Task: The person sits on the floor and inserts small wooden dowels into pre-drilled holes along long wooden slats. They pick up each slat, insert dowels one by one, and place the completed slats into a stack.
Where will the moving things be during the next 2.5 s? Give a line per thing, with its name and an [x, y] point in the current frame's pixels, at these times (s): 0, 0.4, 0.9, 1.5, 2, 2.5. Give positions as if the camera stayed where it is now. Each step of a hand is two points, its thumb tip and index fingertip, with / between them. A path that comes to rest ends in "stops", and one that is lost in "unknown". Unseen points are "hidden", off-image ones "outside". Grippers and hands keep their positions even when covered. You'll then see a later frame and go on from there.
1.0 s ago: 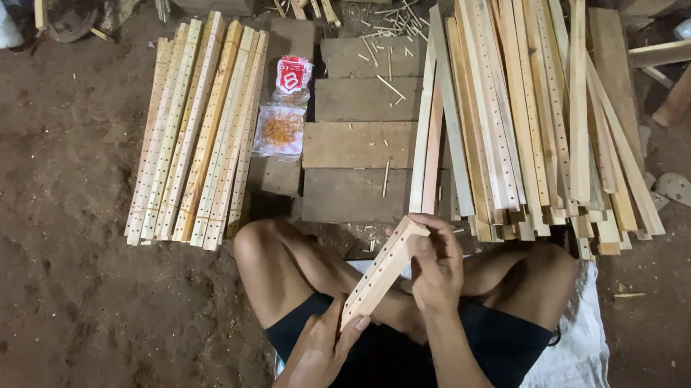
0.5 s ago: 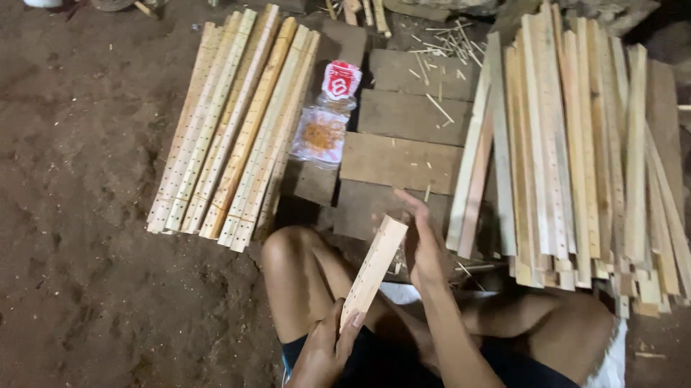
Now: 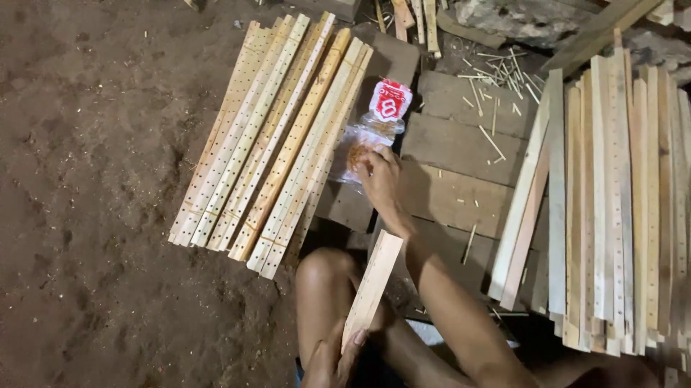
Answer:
bundle of drilled wooden slats: [367, 300] [369, 281] [431, 324] outside outside outside
orange rubber band: hidden [380, 168] [445, 344] outside outside outside
left hand: [361, 338]/[360, 324] [362, 322]/[352, 298] [420, 364]/[417, 353] outside outside outside
right hand: [362, 168]/[363, 161] [376, 178]/[377, 179] [453, 352]/[451, 331] outside/[605, 367] outside outside

